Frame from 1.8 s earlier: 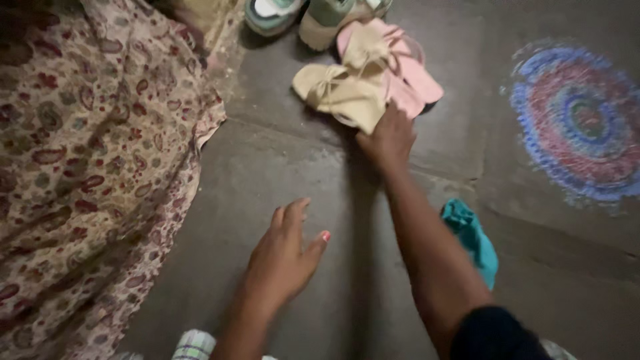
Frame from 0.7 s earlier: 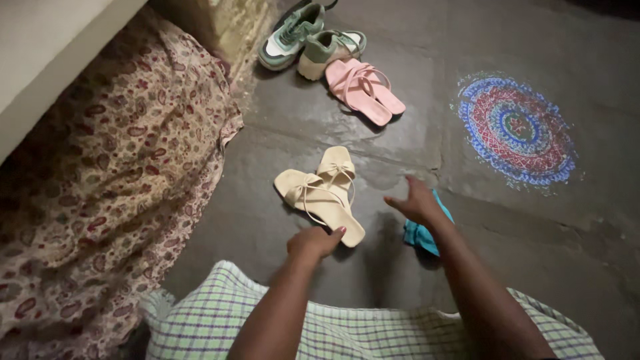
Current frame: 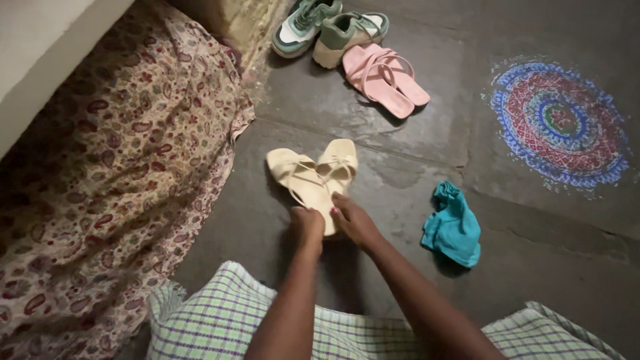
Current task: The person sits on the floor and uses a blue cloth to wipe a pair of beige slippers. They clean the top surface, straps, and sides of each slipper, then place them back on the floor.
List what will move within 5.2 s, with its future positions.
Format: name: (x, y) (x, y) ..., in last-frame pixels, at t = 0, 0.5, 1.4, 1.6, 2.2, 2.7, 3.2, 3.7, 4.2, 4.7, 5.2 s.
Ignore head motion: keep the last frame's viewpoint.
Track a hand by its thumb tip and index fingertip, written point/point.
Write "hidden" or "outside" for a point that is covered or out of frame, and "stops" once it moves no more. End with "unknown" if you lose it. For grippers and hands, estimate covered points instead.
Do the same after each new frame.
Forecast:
beige slipper with bow: (303, 186) (374, 184) (372, 204) (370, 206) (375, 196) (368, 206) (374, 203) (374, 204) (378, 206) (376, 206) (374, 213)
turquoise blue cloth: (452, 226) (445, 219) (375, 220) (366, 273) (357, 221) (372, 270) (349, 235) (355, 229) (358, 242) (356, 245) (469, 212)
left hand: (310, 209)/(306, 213) (356, 206)/(350, 204) (349, 259)/(330, 236) (338, 241)/(328, 232) (341, 249)/(327, 235) (330, 243)/(325, 237) (335, 247)/(326, 242) (338, 250)/(326, 240) (342, 254)/(330, 245) (338, 255)/(325, 245) (347, 242)/(331, 235)
right hand: (334, 211)/(333, 202) (430, 214)/(463, 191) (368, 241)/(365, 214) (357, 260)/(345, 244) (366, 219)/(365, 202) (364, 265)/(356, 242) (348, 256)/(349, 236) (358, 248)/(357, 227) (366, 244)/(365, 230) (363, 253)/(360, 233) (492, 195)/(488, 186)

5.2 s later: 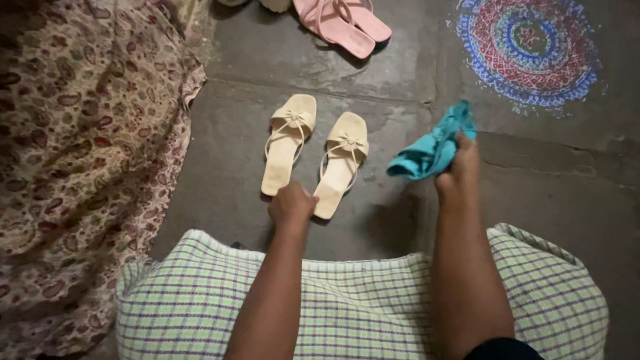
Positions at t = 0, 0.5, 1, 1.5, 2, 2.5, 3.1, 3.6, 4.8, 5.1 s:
beige slipper with bow: (341, 165) (344, 151) (345, 155) (348, 151) (349, 147) (346, 154) (348, 152) (336, 153) (351, 158) (351, 158)
turquoise blue cloth: (435, 148) (341, 179) (340, 197) (343, 181) (342, 181) (342, 197) (343, 197) (355, 177) (352, 208) (345, 201)
left hand: (318, 199)/(301, 194) (319, 201)/(309, 180) (321, 201)/(322, 173) (320, 198)/(323, 175) (321, 197)/(323, 173) (320, 201)/(320, 174) (321, 198)/(321, 174) (333, 185)/(326, 181) (329, 205)/(335, 184) (317, 196)/(326, 175)
right hand: (456, 127)/(452, 118) (342, 184)/(349, 168) (342, 198)/(348, 185) (348, 178)/(350, 168) (340, 180)/(347, 170) (339, 194)/(345, 185) (335, 190)/(348, 182) (371, 166)/(365, 162) (363, 196)/(359, 179) (362, 205)/(358, 181)

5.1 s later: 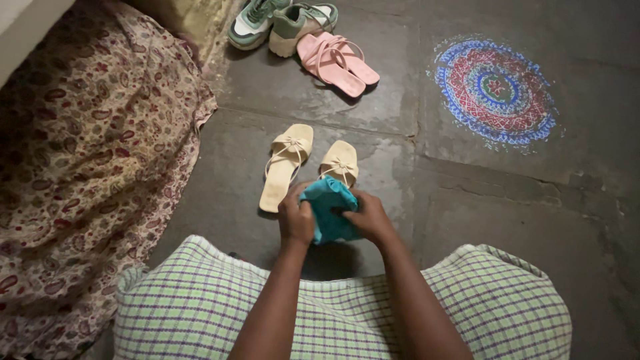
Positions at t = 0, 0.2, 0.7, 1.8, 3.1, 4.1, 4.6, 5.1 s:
beige slipper with bow: (338, 168) (338, 168) (338, 168) (341, 177) (318, 195) (324, 191) (326, 189) (335, 184)
turquoise blue cloth: (330, 209) (338, 208) (351, 201) (407, 156) (345, 165) (355, 173) (356, 178) (418, 177)
left hand: (305, 201)/(314, 183) (305, 200)/(312, 183) (342, 218)/(342, 205) (337, 186)/(340, 176) (336, 195)/(339, 188) (337, 199)/(342, 189) (339, 200)/(341, 193) (336, 203)/(337, 176)
right hand: (345, 215)/(342, 193) (355, 206)/(354, 189) (354, 186)/(347, 194) (409, 161)/(417, 148) (343, 174)/(347, 161) (352, 177)/(362, 171) (352, 182)/(361, 174) (416, 168)/(428, 170)

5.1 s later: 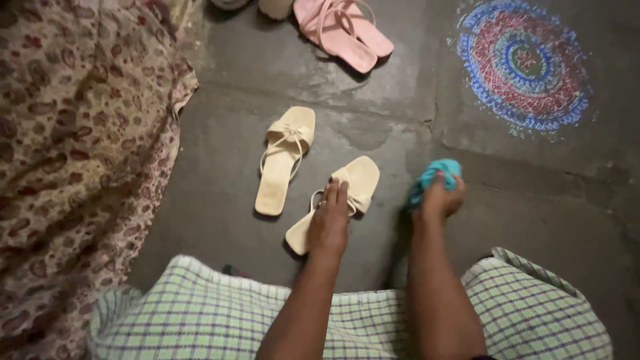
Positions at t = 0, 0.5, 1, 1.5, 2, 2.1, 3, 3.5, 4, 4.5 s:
beige slipper with bow: (342, 196) (335, 203) (339, 201) (339, 210) (332, 204) (329, 205) (331, 200) (333, 198) (329, 200) (343, 204)
turquoise blue cloth: (436, 178) (368, 156) (392, 160) (353, 170) (352, 179) (346, 179) (348, 167) (346, 156) (344, 177) (362, 154)
left hand: (343, 217)/(344, 184) (344, 216)/(332, 197) (343, 217)/(333, 202) (335, 212)/(333, 201) (336, 211)/(334, 200) (332, 208)/(333, 200) (333, 209)/(332, 200) (330, 212)/(331, 203) (330, 207)/(331, 201) (340, 221)/(331, 203)
right hand: (435, 168)/(448, 169) (363, 161)/(372, 148) (384, 167)/(393, 154) (347, 175)/(355, 163) (352, 185)/(359, 172) (340, 185)/(348, 176) (348, 170)/(352, 168) (343, 160)/(350, 157) (339, 182)/(347, 177) (367, 143)/(375, 144)

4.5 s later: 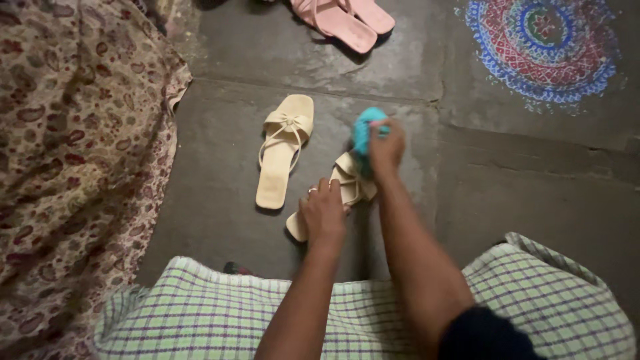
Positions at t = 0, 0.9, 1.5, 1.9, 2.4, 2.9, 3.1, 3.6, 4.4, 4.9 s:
beige slipper with bow: (336, 190) (343, 192) (344, 199) (347, 188) (356, 198) stops
turquoise blue cloth: (367, 136) (418, 151) (394, 150) (394, 148) (374, 154) (338, 169) (344, 175) (340, 156) (379, 187) (380, 170)
left hand: (345, 206)/(335, 188) (335, 188)/(307, 158) (332, 180)/(308, 172) (330, 179)/(301, 176) (339, 161)/(328, 160) (326, 165)/(328, 153) (335, 165)/(336, 153) (325, 156)/(318, 146) (365, 182)/(363, 166) (357, 162)/(351, 146)
right hand: (372, 123)/(381, 124) (434, 138)/(438, 138) (396, 144)/(413, 128) (399, 145)/(413, 123) (377, 152)/(378, 128) (362, 153)/(362, 132) (345, 167)/(348, 151) (358, 162)/(365, 153) (420, 166)/(403, 147) (406, 155)/(401, 134)

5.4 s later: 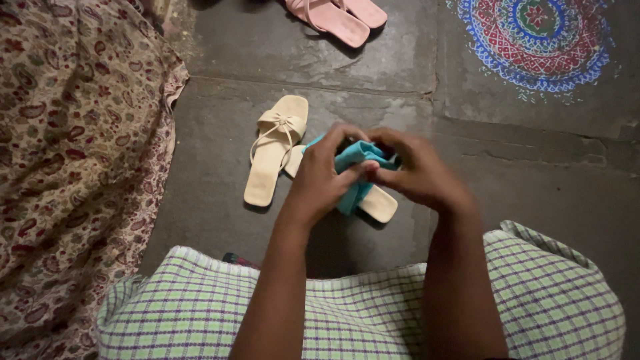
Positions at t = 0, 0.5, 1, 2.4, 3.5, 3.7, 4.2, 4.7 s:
turquoise blue cloth: (356, 170) (404, 168) (354, 169) (354, 166) (350, 167) (348, 167) (353, 153) (359, 161)
left hand: (379, 166)/(367, 143) (378, 189)/(368, 183) (332, 138)/(344, 144) (328, 152)/(293, 121) (326, 170)/(328, 135) (319, 159)/(322, 143) (316, 132)/(305, 137) (303, 128)/(310, 127)
right hand: (367, 173)/(361, 146) (426, 129)/(424, 127) (412, 133)/(384, 158) (376, 143)/(425, 79) (378, 170)/(361, 141) (376, 165)/(369, 149) (383, 140)/(383, 139) (403, 126)/(396, 109)

